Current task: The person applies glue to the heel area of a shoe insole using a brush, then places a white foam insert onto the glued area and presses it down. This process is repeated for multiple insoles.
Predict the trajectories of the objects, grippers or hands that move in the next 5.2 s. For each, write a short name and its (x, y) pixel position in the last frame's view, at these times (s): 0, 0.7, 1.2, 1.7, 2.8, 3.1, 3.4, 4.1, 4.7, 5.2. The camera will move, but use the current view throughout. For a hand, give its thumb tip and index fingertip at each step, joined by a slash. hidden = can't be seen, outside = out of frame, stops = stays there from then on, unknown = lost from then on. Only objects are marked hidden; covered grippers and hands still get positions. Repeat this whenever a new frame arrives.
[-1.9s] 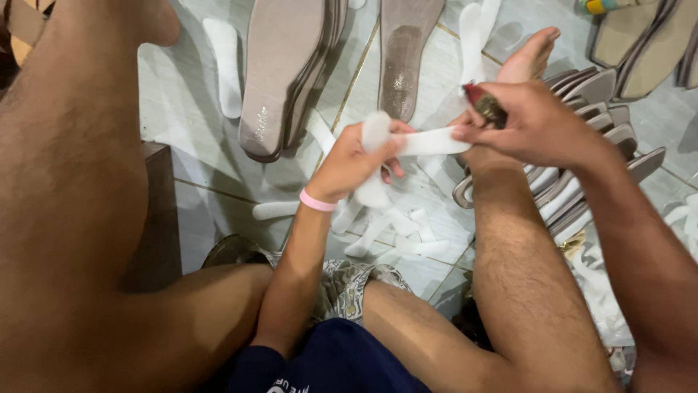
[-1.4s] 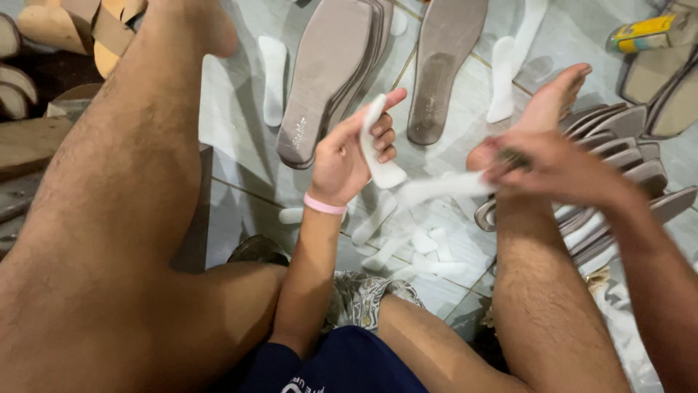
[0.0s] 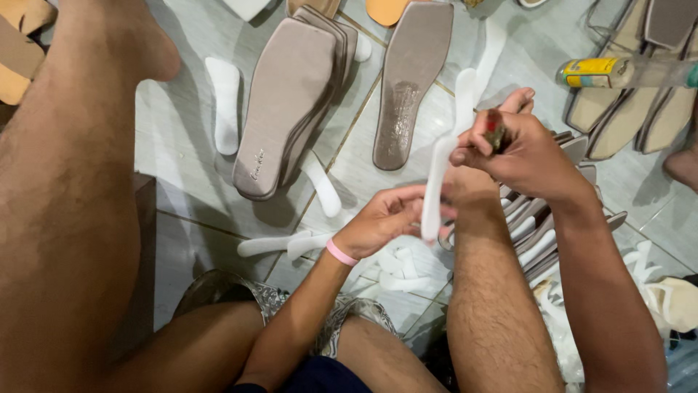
red-handled glue brush: (494, 129) (511, 98) (486, 82) (445, 67) (433, 70) (429, 70) (424, 70) (421, 68) (419, 68) (449, 57)
white foam insert: (434, 188) (440, 143) (420, 130) (396, 124) (387, 123) (387, 120) (386, 120) (386, 116) stops
left hand: (417, 206)/(438, 184) (413, 192)/(376, 148) (387, 178)/(353, 148) (374, 189)/(378, 170) (374, 189)/(381, 162) (375, 189)/(377, 160) (374, 186)/(372, 160) (372, 186)/(383, 165) (374, 187)/(378, 160) (373, 187)/(377, 158)
right hand: (465, 153)/(492, 154) (470, 122)/(496, 115) (448, 106)/(469, 99) (419, 95)/(437, 90) (408, 90)/(430, 93) (407, 88)/(427, 91) (403, 87)/(421, 85) (401, 80)/(423, 83) (401, 79)/(421, 79) (437, 66)/(444, 58)

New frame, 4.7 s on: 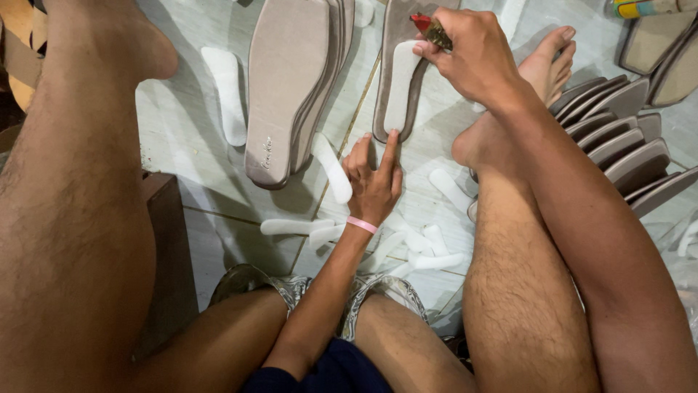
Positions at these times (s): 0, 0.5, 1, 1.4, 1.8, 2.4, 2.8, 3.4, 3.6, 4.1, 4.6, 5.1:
red-handled glue brush: (433, 31) (465, 14) (416, 48) (415, 50) (414, 52) (419, 49) (435, 60) (428, 88) (427, 91) (458, 75) (439, 97) (438, 98)
left hand: (394, 163)/(395, 135) (393, 164)/(394, 133) (393, 163)/(393, 134) (391, 160)/(386, 134) (394, 160)/(392, 130) (392, 162)/(394, 129) (392, 161)/(393, 129) (393, 163)/(394, 130) (392, 164)/(393, 131) (391, 164)/(392, 133) (388, 164)/(389, 133) (384, 125)/(401, 61)
right hand: (413, 45)/(436, 42) (452, 26)/(459, 15) (406, 79)/(434, 47) (405, 82)/(431, 51) (406, 83)/(430, 54) (408, 77)/(433, 50) (437, 66)/(429, 46) (429, 98)/(413, 73) (439, 94)/(433, 86) (465, 59)/(462, 63) (447, 89)/(448, 96) (441, 95)/(439, 99)

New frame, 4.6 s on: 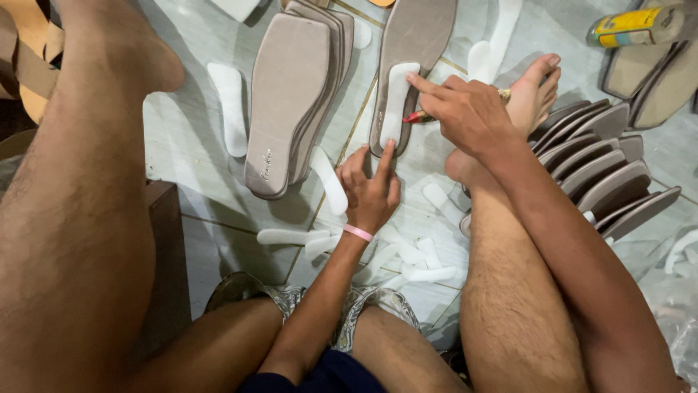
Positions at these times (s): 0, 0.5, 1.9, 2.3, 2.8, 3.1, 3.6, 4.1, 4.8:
red-handled glue brush: (436, 112) (435, 113) (471, 87) (469, 87) (461, 87) (437, 111) (441, 108) (441, 108) (441, 117)
left hand: (389, 174)/(390, 145) (385, 138)/(401, 80) (383, 114)/(404, 73) (386, 118)/(407, 71) (369, 147)/(354, 123) (367, 143)/(356, 124) (393, 146)/(356, 120) (394, 149)/(389, 122) (389, 147)/(398, 110)
right hand: (443, 105)/(444, 111) (438, 110)/(436, 114) (484, 82)/(479, 82) (483, 80)/(476, 78) (477, 71)/(472, 74) (437, 95)/(445, 104) (446, 90)/(448, 101) (450, 96)/(447, 98) (442, 109)/(438, 107)

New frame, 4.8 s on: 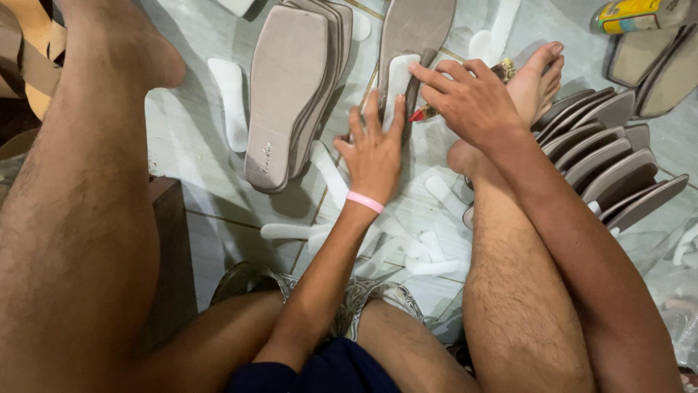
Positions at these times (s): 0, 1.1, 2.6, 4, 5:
red-handled glue brush: (442, 105) (442, 100) (469, 82) (528, 68) (532, 74)
white foam insert: (396, 94) (396, 94) (397, 117) (451, 109) (462, 117)
taupe shoe insole: (409, 56) (409, 56) (411, 78) (486, 37) (492, 49)
left hand: (389, 137)/(398, 99) (397, 114)/(404, 73) (416, 156)/(368, 104) (455, 157)/(409, 84) (445, 142)/(429, 96)
right hand: (443, 97)/(438, 95) (443, 95)/(436, 91) (475, 73)/(468, 67) (465, 87)/(505, 64) (471, 100)/(502, 45)

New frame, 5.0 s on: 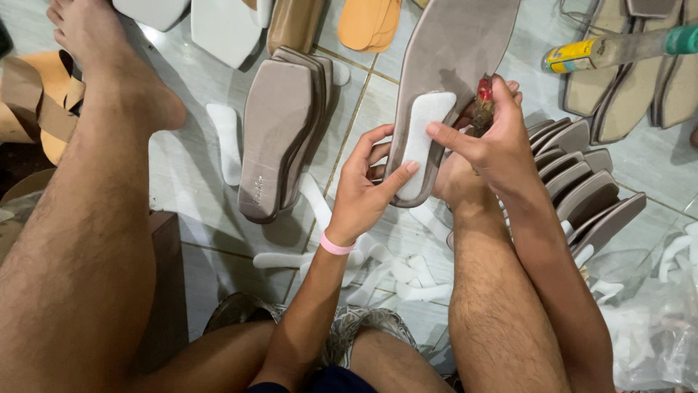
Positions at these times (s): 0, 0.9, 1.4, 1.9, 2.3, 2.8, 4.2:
red-handled glue brush: (483, 105) (481, 105) (482, 105) (494, 117) (588, 109) (634, 228) outside
white foam insert: (421, 143) (421, 147) (416, 143) (418, 152) (483, 168) (557, 257) hidden
taupe shoe insole: (444, 85) (441, 92) (441, 90) (439, 99) (510, 110) (573, 225) (539, 208)
taupe shoe insole: (273, 136) (273, 136) (273, 136) (273, 136) (273, 136) (276, 133) (385, 127)
left hand: (414, 167)/(398, 127) (416, 172)/(399, 128) (413, 171)/(395, 125) (415, 166)/(397, 137) (377, 157)/(362, 130) (295, 156)/(245, 121) (400, 198)/(376, 152)
right hand: (432, 128)/(456, 82) (429, 131)/(453, 88) (434, 125)/(452, 87) (477, 99)/(475, 105) (561, 107)/(574, 105) (610, 226)/(614, 231) outside

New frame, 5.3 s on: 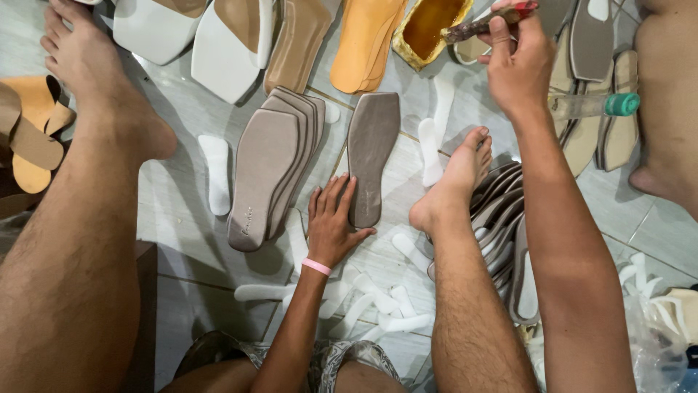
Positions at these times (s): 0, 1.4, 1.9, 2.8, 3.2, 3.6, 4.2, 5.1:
red-handled glue brush: (487, 22) (402, 146) (384, 174) (396, 159) (391, 151) (380, 202) (383, 195) (383, 177)
right hand: (494, 19)/(495, 9) (404, 151)/(403, 136) (386, 183)/(386, 165) (401, 163)/(396, 151) (392, 158)/(391, 143) (381, 211)/(379, 193) (384, 203)/(380, 186) (384, 188)/(382, 173)

